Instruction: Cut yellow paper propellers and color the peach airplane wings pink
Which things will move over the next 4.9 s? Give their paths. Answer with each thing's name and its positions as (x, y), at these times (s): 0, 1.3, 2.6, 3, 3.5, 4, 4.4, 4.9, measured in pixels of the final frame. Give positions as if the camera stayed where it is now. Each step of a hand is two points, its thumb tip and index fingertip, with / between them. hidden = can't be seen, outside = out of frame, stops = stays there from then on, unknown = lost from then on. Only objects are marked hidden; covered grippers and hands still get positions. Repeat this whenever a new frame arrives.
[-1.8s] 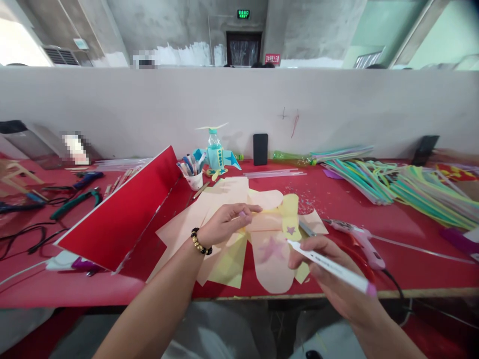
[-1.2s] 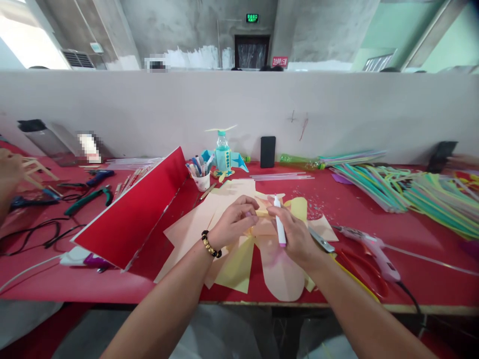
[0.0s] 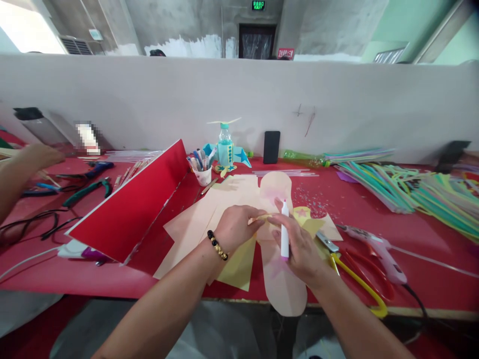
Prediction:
right hand: (278, 236)/(270, 215) (270, 222)/(270, 221) stops

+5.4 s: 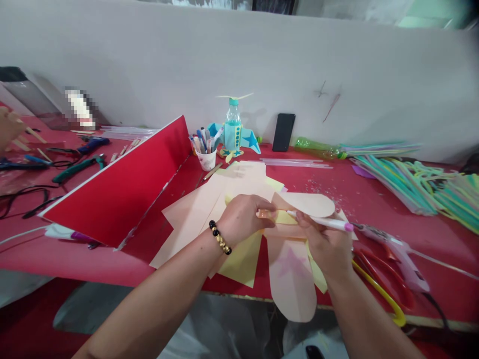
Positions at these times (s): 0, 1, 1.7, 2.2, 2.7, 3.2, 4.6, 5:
white marker with pink end: (321, 220) (308, 222) (317, 220) (313, 220) (317, 220) (314, 219) (314, 221) (314, 223)
right hand: (298, 215)/(297, 211) (288, 217)/(285, 219) (294, 216)/(291, 212) (292, 216)/(288, 212) (296, 215)/(293, 210) (293, 216)/(290, 211) (292, 215)/(289, 212) (292, 219)/(289, 222)

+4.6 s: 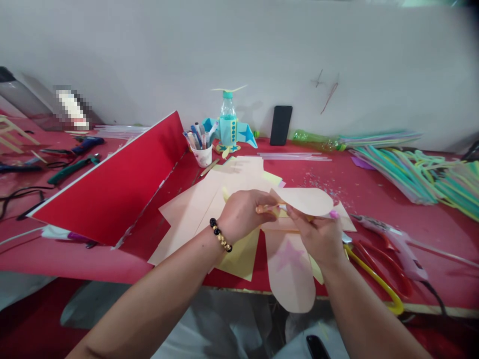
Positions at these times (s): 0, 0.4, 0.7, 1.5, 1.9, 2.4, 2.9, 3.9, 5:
white marker with pink end: (311, 213) (310, 216) (310, 216) (315, 215) (316, 215) (313, 214) (309, 213) (309, 214) (331, 210)
right hand: (288, 208)/(286, 205) (289, 213)/(286, 215) (289, 213)/(287, 216) (291, 211)/(289, 210) (291, 210)/(291, 212) (293, 210)/(291, 209) (289, 209)/(290, 211) (287, 211)/(285, 211) (308, 205)/(307, 202)

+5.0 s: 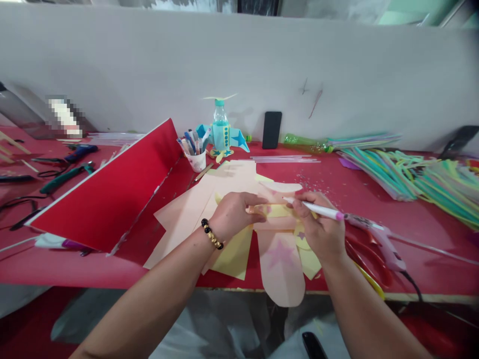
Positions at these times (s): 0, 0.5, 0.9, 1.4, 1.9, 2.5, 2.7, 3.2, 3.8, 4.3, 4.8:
white marker with pink end: (315, 208) (320, 213) (313, 214) (309, 213) stops
left hand: (267, 218)/(270, 202) (268, 209)/(274, 211) (275, 214)/(276, 206) stops
right hand: (295, 204)/(294, 202) (300, 206)/(297, 204) (298, 210)/(294, 207) (291, 209)/(291, 211) stops

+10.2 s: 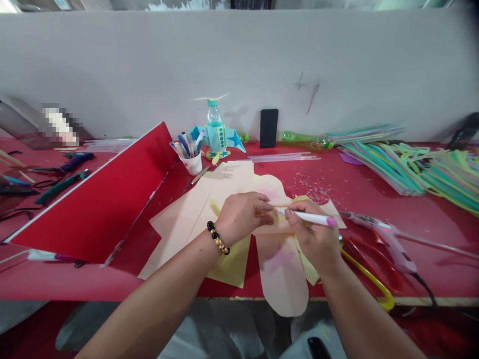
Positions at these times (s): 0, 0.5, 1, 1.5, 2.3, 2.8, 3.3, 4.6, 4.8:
white marker with pink end: (307, 217) (305, 217) (304, 220) (309, 217) (307, 220) (336, 219) (322, 216) (319, 217) (314, 217)
right hand: (288, 213)/(288, 214) (287, 212)/(287, 214) (286, 217)/(286, 219) (291, 212)/(292, 215) (289, 217)/(289, 220) (319, 214)/(318, 197) (304, 212)/(304, 214) (299, 211)/(299, 215) (296, 211)/(296, 214)

